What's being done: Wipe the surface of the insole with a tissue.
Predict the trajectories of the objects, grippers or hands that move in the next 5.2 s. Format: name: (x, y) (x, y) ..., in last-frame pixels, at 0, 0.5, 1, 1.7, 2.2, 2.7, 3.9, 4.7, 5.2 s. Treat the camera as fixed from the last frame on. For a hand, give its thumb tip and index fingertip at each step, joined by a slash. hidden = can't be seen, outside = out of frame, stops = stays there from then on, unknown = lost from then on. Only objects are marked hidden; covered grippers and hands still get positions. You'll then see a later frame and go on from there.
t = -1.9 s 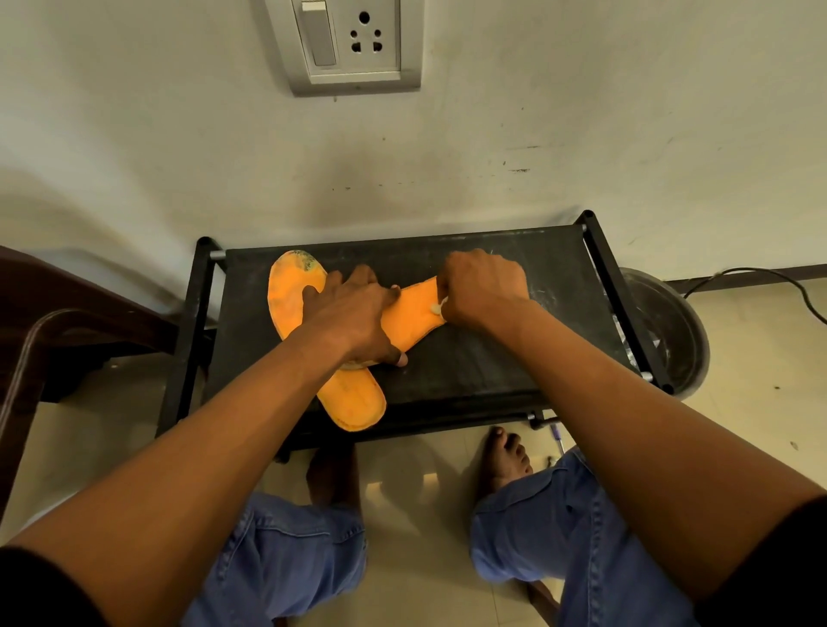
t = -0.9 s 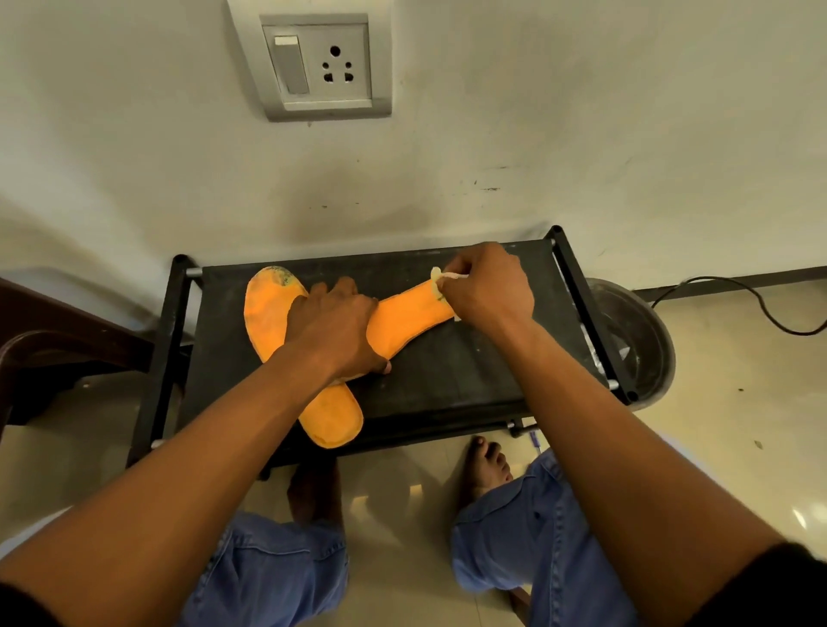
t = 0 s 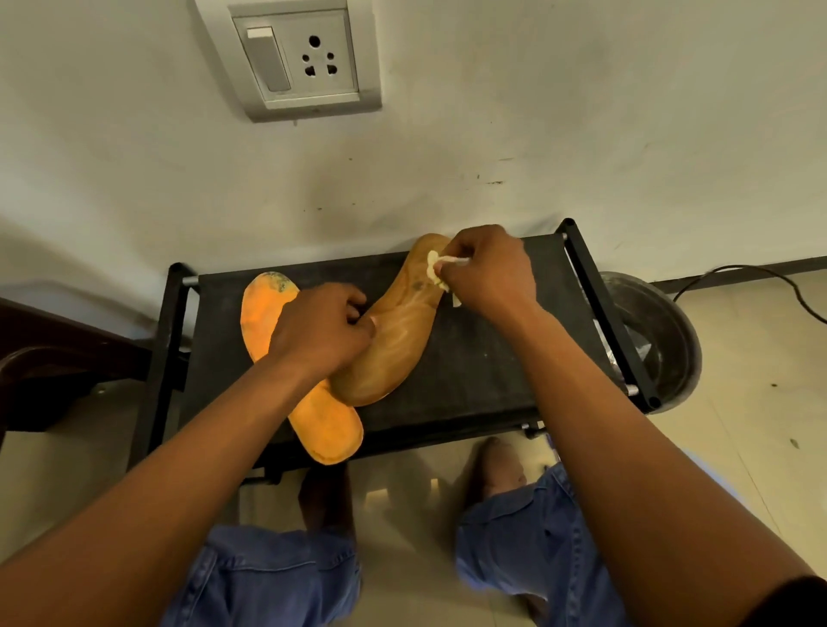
crumpled white tissue: (441, 268) (369, 355) (378, 351) (377, 344) (381, 333) (397, 318) (361, 351) (346, 382) (371, 370)
left hand: (375, 320)/(368, 299) (372, 410)/(367, 325) (371, 409)/(372, 322) (370, 408)/(370, 323) (358, 399)/(373, 317) (351, 391)/(371, 309) (339, 396)/(366, 318) (333, 375)/(366, 322) (331, 376)/(367, 318)
right hand: (440, 265)/(443, 262) (369, 346)/(373, 336) (378, 347)/(380, 341) (379, 335)/(387, 326) (377, 327)/(382, 326) (403, 314)/(405, 309) (354, 345)/(353, 340) (334, 374)/(349, 372) (369, 365)/(374, 350)

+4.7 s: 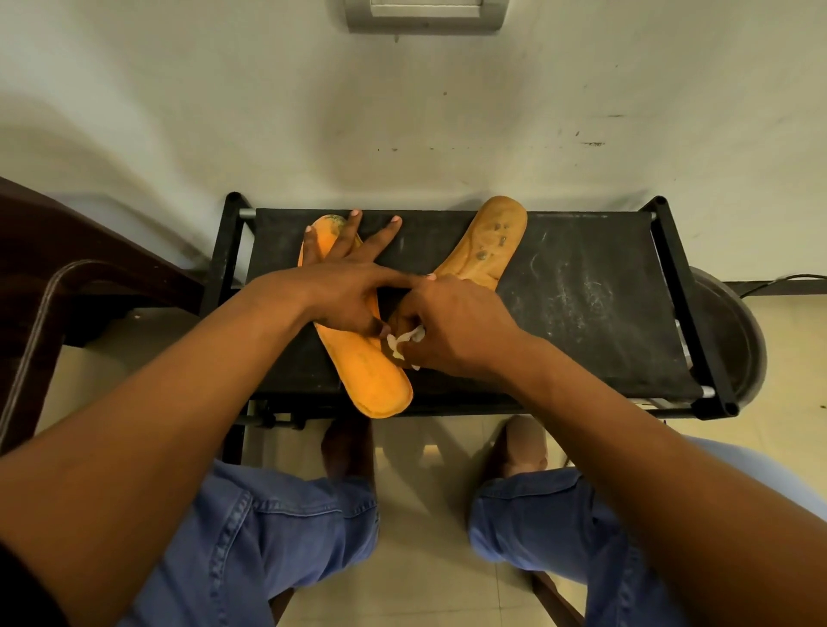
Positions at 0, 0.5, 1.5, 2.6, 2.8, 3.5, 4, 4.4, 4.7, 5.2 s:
orange insole: (460, 282) (460, 281) (467, 286) (426, 320) (426, 318) (427, 321) (428, 320) (426, 320) (428, 325) (429, 328)
crumpled white tissue: (403, 341) (428, 333) (525, 208) (436, 291) (391, 316) (342, 322) (334, 317) (392, 316) (383, 321) (393, 332)
left hand: (385, 332)/(426, 281) (384, 333)/(428, 277) (483, 266)/(474, 257) (355, 345)/(356, 289) (363, 339)/(360, 297) (340, 340)/(346, 293) (336, 344)/(344, 295) (336, 344)/(353, 286) (391, 349)/(388, 278) (391, 362)/(389, 294)
right hand: (393, 331)/(406, 331) (427, 327)/(433, 312) (520, 197)/(527, 198) (438, 285)/(434, 284) (391, 310)/(385, 305) (335, 319)/(334, 303) (325, 312)/(326, 292) (392, 316)/(388, 298) (377, 336)/(383, 318) (377, 344)/(387, 317)

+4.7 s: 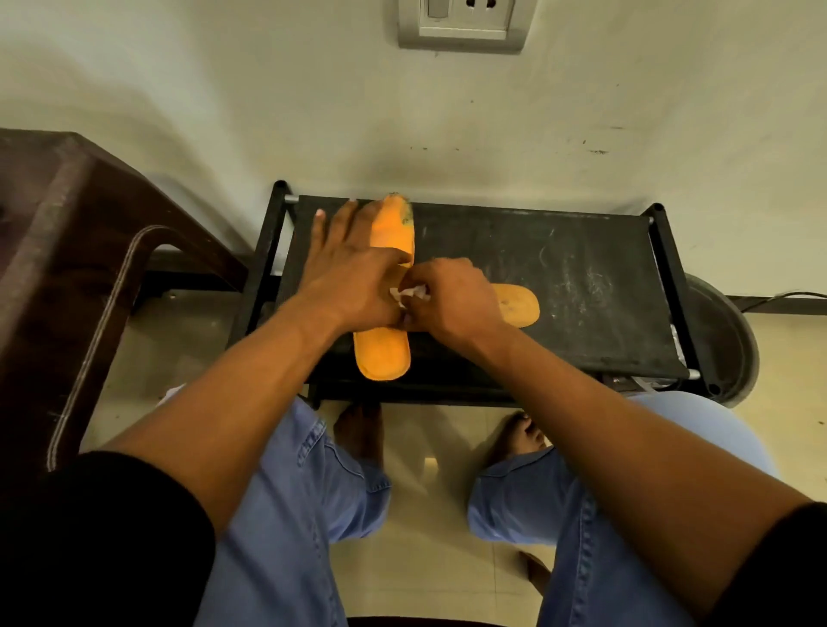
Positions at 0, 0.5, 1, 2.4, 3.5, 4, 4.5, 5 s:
orange insole: (446, 300) (446, 304) (446, 304) (500, 291) (516, 287) (515, 288) (505, 290) (500, 286)
crumpled white tissue: (407, 295) (415, 304) (415, 309) (535, 286) (581, 273) (581, 264) (532, 293) (498, 297)
left hand: (413, 319)/(413, 258) (412, 330)/(412, 274) (412, 330)/(416, 268) (489, 315)/(490, 265) (528, 306)/(525, 260) (529, 306)/(524, 259) (522, 302)/(524, 266) (479, 312)/(508, 266)
right hand: (401, 306)/(407, 293) (401, 312)/(410, 292) (403, 316)/(410, 297) (546, 290)/(537, 277) (588, 276)/(585, 267) (593, 273)/(594, 262) (541, 293)/(548, 289) (505, 294)/(506, 281)

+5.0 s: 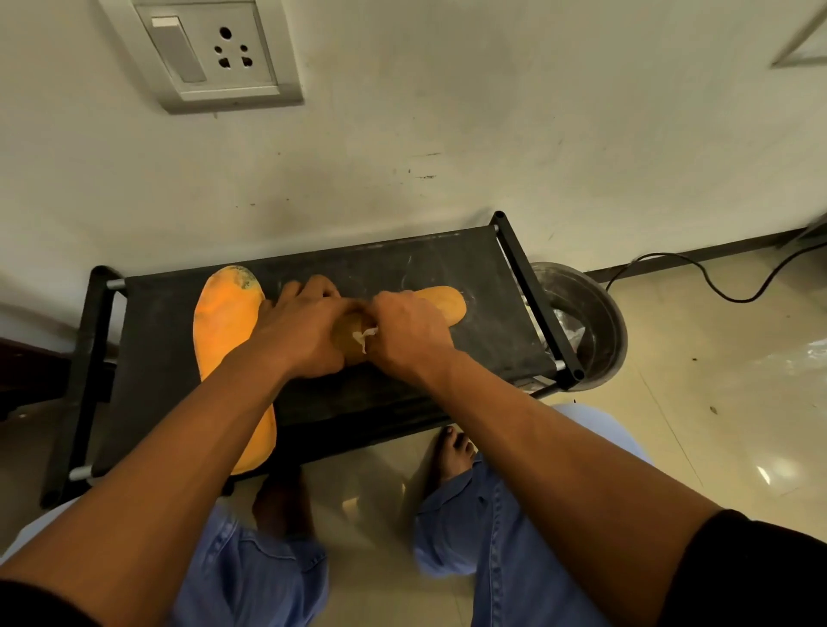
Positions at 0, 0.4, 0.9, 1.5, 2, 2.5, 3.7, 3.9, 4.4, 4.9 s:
crumpled white tissue: (364, 337) (364, 330) (341, 327) (320, 334) (325, 337) (337, 334) (358, 348) (383, 326) (418, 294) (409, 288)
left hand: (349, 358)/(369, 303) (333, 365)/(348, 299) (332, 366)/(333, 302) (332, 366)/(329, 302) (333, 364)/(331, 302) (333, 364)/(332, 301) (333, 367)/(335, 303) (336, 366)/(336, 301) (384, 348)/(379, 295) (378, 353)/(367, 292)
right hand: (369, 334)/(369, 319) (372, 329)/(367, 319) (342, 329)/(345, 312) (315, 355)/(321, 315) (317, 355)/(329, 315) (331, 343)/(344, 314) (364, 344)/(360, 333) (399, 321)/(395, 316) (429, 297)/(420, 291) (416, 296)/(413, 285)

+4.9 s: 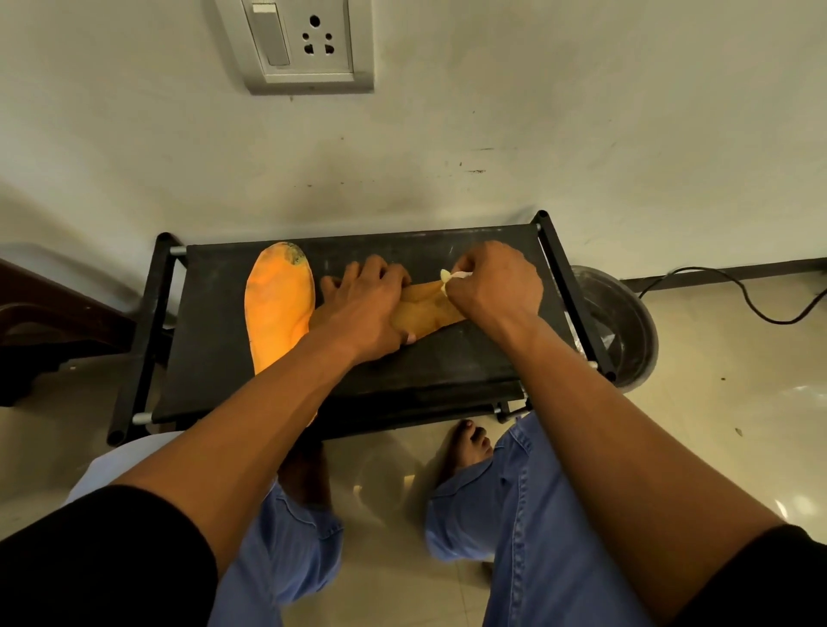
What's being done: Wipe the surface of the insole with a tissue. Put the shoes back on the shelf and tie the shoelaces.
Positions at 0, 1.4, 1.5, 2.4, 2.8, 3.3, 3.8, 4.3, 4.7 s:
orange insole: (280, 335) (280, 335) (280, 335) (270, 335) (217, 332) stops
orange insole: (408, 312) (370, 298) (366, 308) (335, 318) (285, 316) stops
crumpled white tissue: (451, 277) (420, 305) (415, 310) (382, 322) (335, 309) (352, 307) (384, 248) (545, 243) (548, 272)
left hand: (416, 336)/(409, 278) (331, 288)/(337, 250) (308, 293)/(298, 235) (228, 323)/(215, 319) (165, 324)/(160, 319) (225, 269)/(224, 262) (377, 256)/(375, 238) (481, 290)/(473, 259) (551, 337)/(552, 291)
right hand: (457, 285)/(454, 275) (390, 300)/(392, 306) (389, 300)/(394, 304) (357, 325)/(362, 317) (316, 321)/(317, 316) (319, 293)/(332, 290) (380, 258)/(385, 245) (578, 244)/(586, 236) (647, 318)/(647, 296)

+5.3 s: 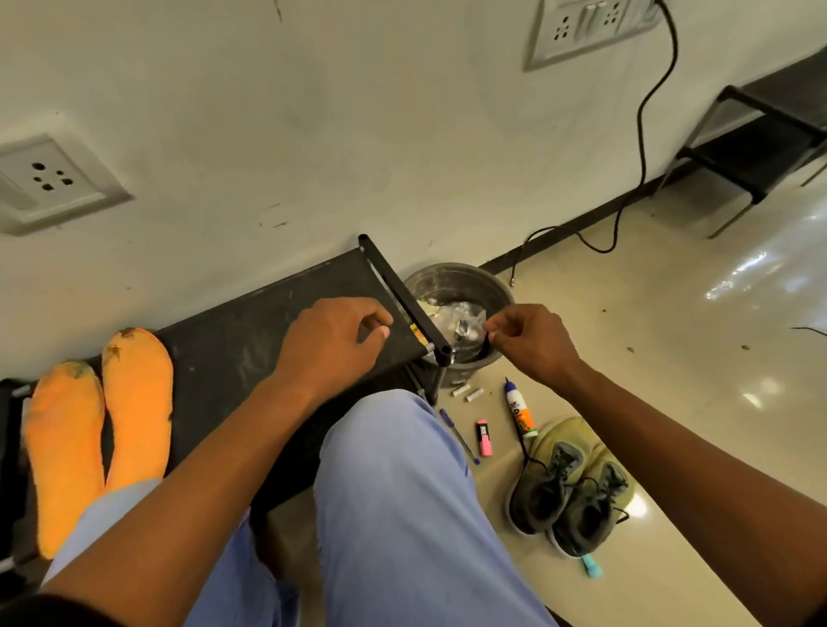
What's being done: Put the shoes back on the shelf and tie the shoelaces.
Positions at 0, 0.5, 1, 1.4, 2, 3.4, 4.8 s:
olive green sneaker: (549, 474) (549, 474) (549, 474) (556, 462) (550, 464) (480, 241) (237, 345)
olive green sneaker: (593, 502) (593, 502) (593, 502) (604, 486) (597, 489) (559, 243) (300, 321)
left hand: (386, 328)/(390, 323) (591, 414)/(581, 400) (582, 507)/(577, 500) (565, 555)/(562, 534) (530, 543)/(535, 531) (503, 335)/(527, 324) (267, 424)/(261, 385)
right hand: (492, 333)/(487, 327) (583, 399)/(576, 391) (606, 506)/(612, 517) (577, 529)/(577, 529) (556, 532)/(564, 525) (564, 337)/(570, 314) (274, 387)/(290, 366)

